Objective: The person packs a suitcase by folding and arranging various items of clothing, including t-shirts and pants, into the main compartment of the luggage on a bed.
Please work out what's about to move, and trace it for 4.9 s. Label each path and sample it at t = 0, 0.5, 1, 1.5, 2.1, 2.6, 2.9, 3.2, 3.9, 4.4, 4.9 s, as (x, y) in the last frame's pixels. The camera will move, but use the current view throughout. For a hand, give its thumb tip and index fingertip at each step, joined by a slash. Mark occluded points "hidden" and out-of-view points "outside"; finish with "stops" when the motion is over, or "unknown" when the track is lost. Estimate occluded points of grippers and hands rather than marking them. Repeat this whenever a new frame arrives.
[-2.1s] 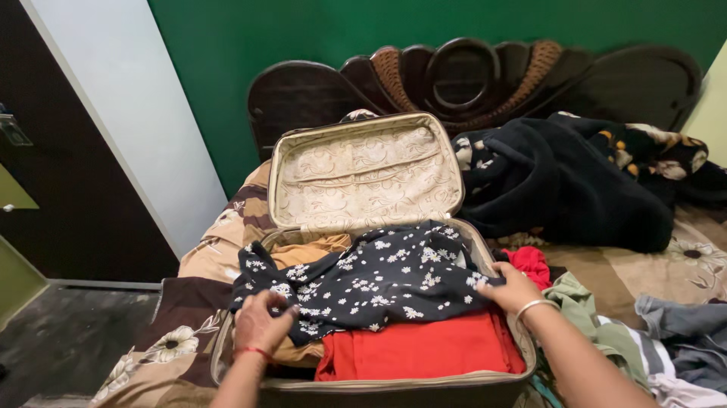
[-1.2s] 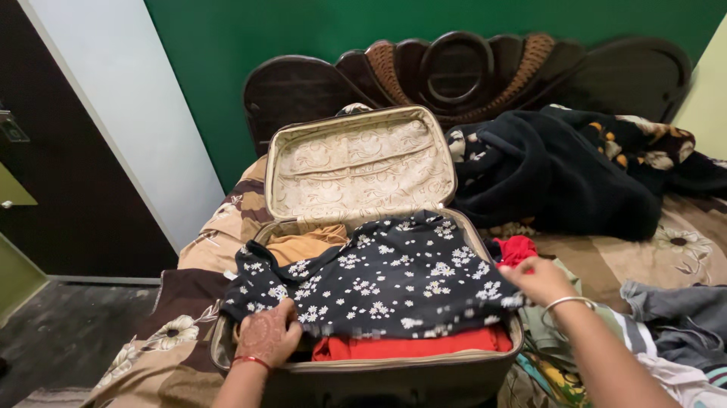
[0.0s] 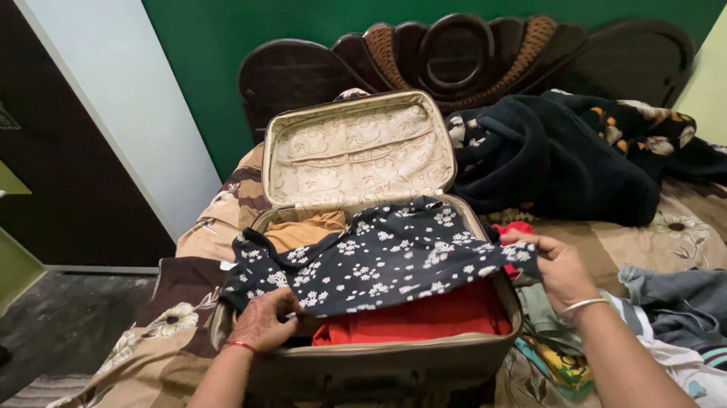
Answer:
black floral top: (373, 263) (370, 265) (369, 282) (369, 281) (365, 284) stops
left hand: (296, 319)/(297, 309) (287, 281)/(278, 284) (307, 299)/(282, 294) (342, 293)/(322, 260) (339, 293)/(319, 260) (339, 292)/(318, 259) (320, 283)/(309, 264) (309, 283)/(306, 269) (301, 286)/(297, 277) (295, 292)/(293, 283) (344, 309)/(342, 273)
right hand: (520, 255)/(513, 245) (510, 247)/(503, 244) (487, 263)/(502, 237) (419, 274)/(420, 249) (405, 240)/(387, 228) (446, 235)/(440, 234) (456, 245)/(446, 241) (480, 253)/(471, 255) (446, 274)/(439, 263) (471, 282)/(453, 274) (463, 263)/(456, 250)

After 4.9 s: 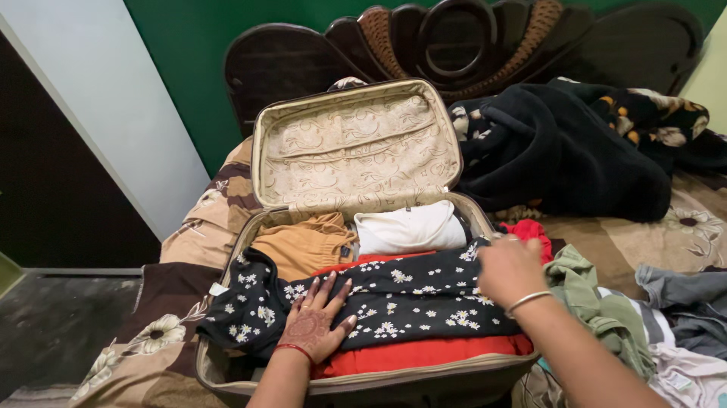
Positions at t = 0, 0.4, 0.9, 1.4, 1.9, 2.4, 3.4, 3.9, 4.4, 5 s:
black floral top: (373, 300) (372, 301) (368, 300) (367, 301) (354, 307) (352, 308) (368, 299) (384, 297) (349, 297) (374, 298)
left hand: (353, 322)/(350, 282) (352, 323)/(347, 282) (354, 323)/(348, 281) (354, 324)/(348, 283) (299, 283)/(278, 258) (228, 273)/(233, 260) (390, 297)/(374, 265) (395, 302)/(375, 261) (389, 305)/(394, 270) (388, 305)/(397, 272)
right hand: (484, 272)/(475, 257) (426, 293)/(428, 264) (496, 264)/(500, 254) (494, 259)/(485, 248) (380, 326)/(375, 289) (380, 322)/(376, 287) (392, 309)/(385, 280) (491, 262)/(494, 229) (483, 267)/(471, 245) (482, 264)/(486, 240)

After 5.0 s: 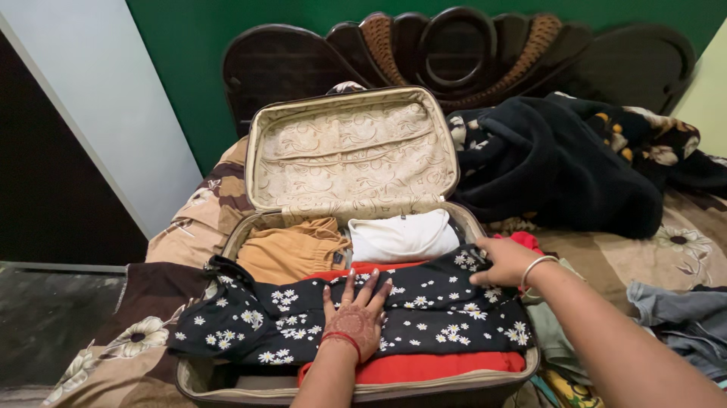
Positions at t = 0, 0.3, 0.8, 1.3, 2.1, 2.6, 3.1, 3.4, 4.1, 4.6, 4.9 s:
black floral top: (363, 308) (363, 308) (317, 318) (314, 320) (313, 320) (307, 317) (323, 311) (308, 318) (311, 314) (358, 251) (405, 294)
left hand: (378, 317)/(389, 282) (378, 317)/(388, 282) (366, 314)/(366, 295) (401, 319)/(388, 276) (397, 327)/(386, 283) (384, 306)/(378, 272) (392, 282)/(371, 253) (303, 260)/(324, 265) (295, 300)/(297, 291) (345, 260)/(324, 230) (407, 322)/(406, 302)
right hand: (475, 277)/(480, 252) (477, 273)/(483, 262) (409, 248)/(408, 253) (404, 313)/(411, 278) (414, 303)/(428, 284) (401, 273)/(403, 265) (400, 245)/(395, 232) (332, 277)/(334, 252) (344, 309)/(346, 306) (388, 232)/(384, 225) (435, 278)/(431, 266)

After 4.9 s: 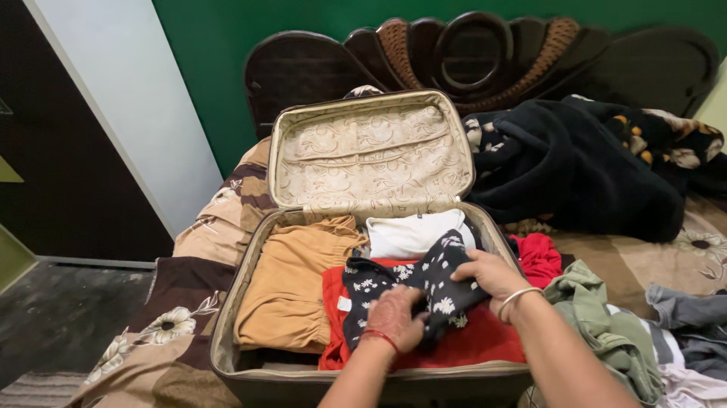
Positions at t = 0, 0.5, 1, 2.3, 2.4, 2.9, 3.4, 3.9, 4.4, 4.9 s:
black floral top: (423, 289) (365, 311) (357, 302) (464, 326) (470, 326) (500, 321) (513, 310) (494, 311) (502, 316) (497, 318)
left hand: (425, 316)/(423, 297) (314, 262)/(331, 275) (340, 290)/(320, 275) (423, 313)/(390, 297) (428, 316)/(396, 289) (435, 309)/(405, 281) (437, 292)/(431, 280) (444, 310)/(411, 310) (455, 323)/(422, 289) (474, 327)/(450, 285)
right hand: (452, 274)/(448, 263) (381, 272)/(385, 274) (377, 290)/(374, 283) (477, 322)/(485, 289) (481, 316)/(481, 286) (509, 301)/(512, 280) (507, 286)/(512, 274) (496, 310)/(506, 294) (517, 328)/(508, 320) (471, 321)/(473, 281)

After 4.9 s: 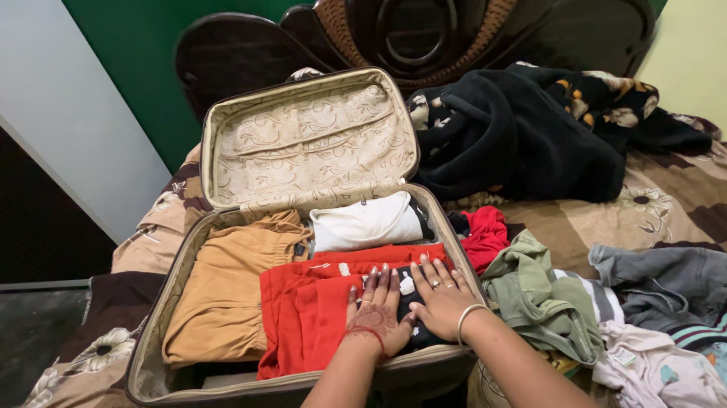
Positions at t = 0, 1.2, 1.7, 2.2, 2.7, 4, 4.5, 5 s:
light green t-shirt: (541, 298) (541, 298) (541, 298) (531, 283) (541, 262) (525, 276) (468, 193) (409, 275)
left hand: (414, 314)/(391, 272) (414, 326)/(394, 273) (450, 275)/(415, 242) (486, 288)/(463, 236) (503, 287)/(476, 234) (470, 255)/(454, 241) (426, 149)/(440, 149) (337, 249)/(348, 267)
right hand: (414, 307)/(415, 265) (410, 311)/(405, 264) (483, 251)/(485, 232) (522, 282)/(534, 281) (559, 236)/(558, 230) (510, 264)/(494, 235) (506, 223)/(510, 189) (444, 292)/(440, 275)

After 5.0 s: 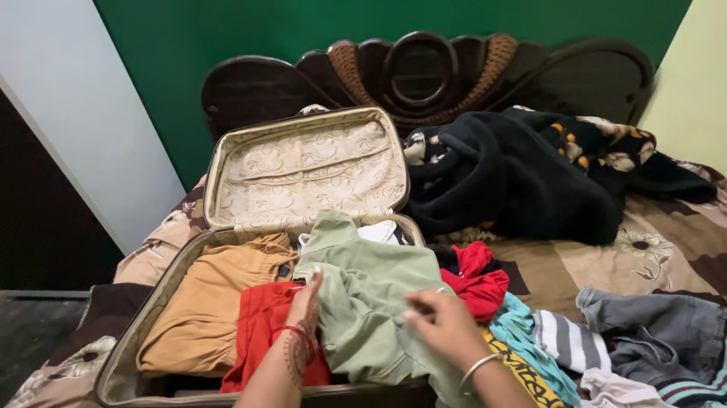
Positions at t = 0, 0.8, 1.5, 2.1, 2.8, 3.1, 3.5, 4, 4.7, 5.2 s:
light green t-shirt: (381, 297) (361, 293) (334, 288) (363, 224) (337, 257) stops
grey shorts with striped waistband: (659, 338) (659, 338) (659, 338) (659, 338) (659, 338) (659, 338) (659, 338) (606, 311) (454, 276) (381, 279)
left hand: (317, 269)/(329, 288) (272, 276)/(290, 280) (227, 276)/(248, 286) (290, 209)/(286, 206) (457, 294)/(451, 263) (473, 298)/(461, 265) (462, 298)/(456, 269) (465, 294)/(459, 268) (419, 245)/(446, 244) (342, 254)/(349, 257)
right hand: (408, 315)/(408, 299) (446, 344)/(441, 332) (476, 301)/(471, 285) (400, 236)/(417, 194) (462, 292)/(467, 260) (542, 296)/(565, 263) (611, 335)/(670, 287) (595, 321)/(605, 315) (449, 258)/(442, 249) (410, 269)/(416, 249)

